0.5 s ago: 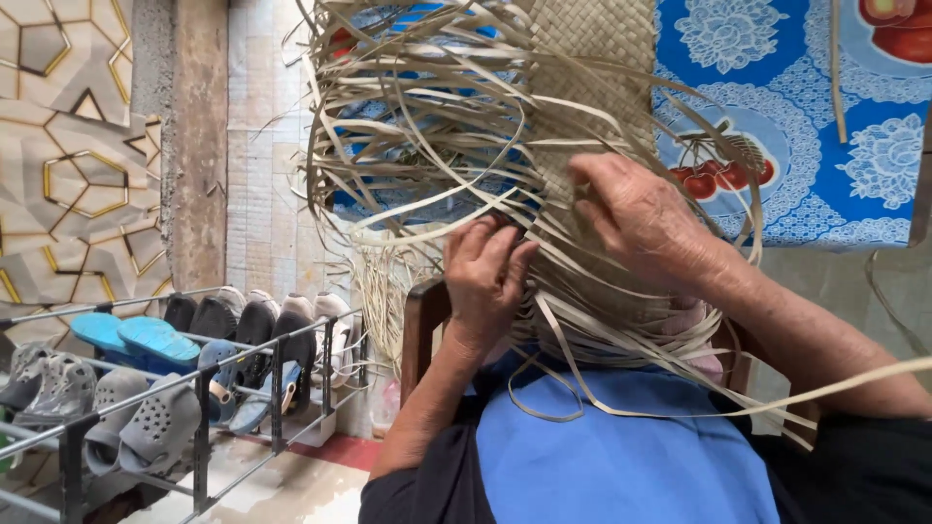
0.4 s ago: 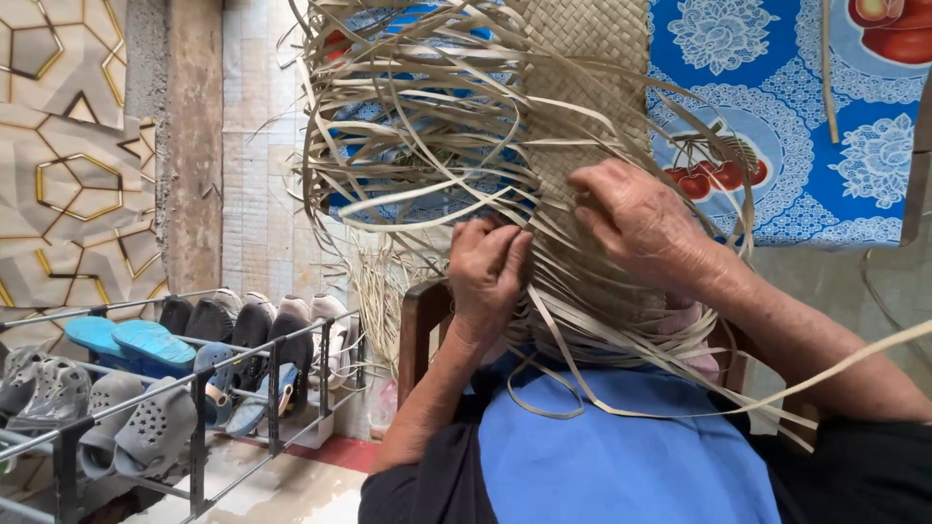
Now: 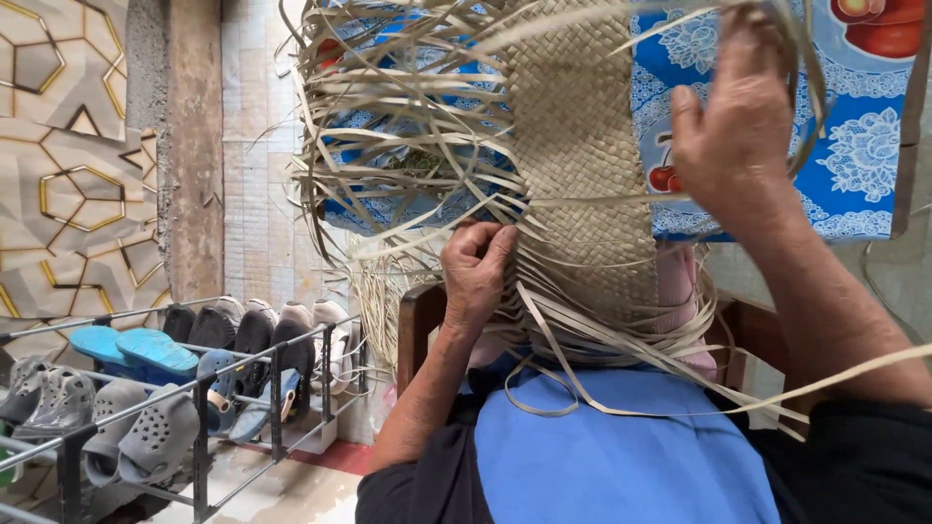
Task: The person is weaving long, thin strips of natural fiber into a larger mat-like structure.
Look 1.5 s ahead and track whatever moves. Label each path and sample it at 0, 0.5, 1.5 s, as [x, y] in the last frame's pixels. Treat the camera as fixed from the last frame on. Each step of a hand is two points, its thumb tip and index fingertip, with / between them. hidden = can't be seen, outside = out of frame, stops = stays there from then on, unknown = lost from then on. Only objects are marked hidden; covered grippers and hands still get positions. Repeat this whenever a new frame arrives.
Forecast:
long pale fiber strip: [425, 237] [422, 229] [681, 139]
long tan fiber strip: [641, 7] [637, 74] [637, 74]
left hand: [512, 229]/[511, 241] [510, 230]/[485, 227] [553, 181]/[575, 169]
right hand: [669, 96]/[702, 29] [604, 194]/[601, 175] [818, 141]/[758, 68]

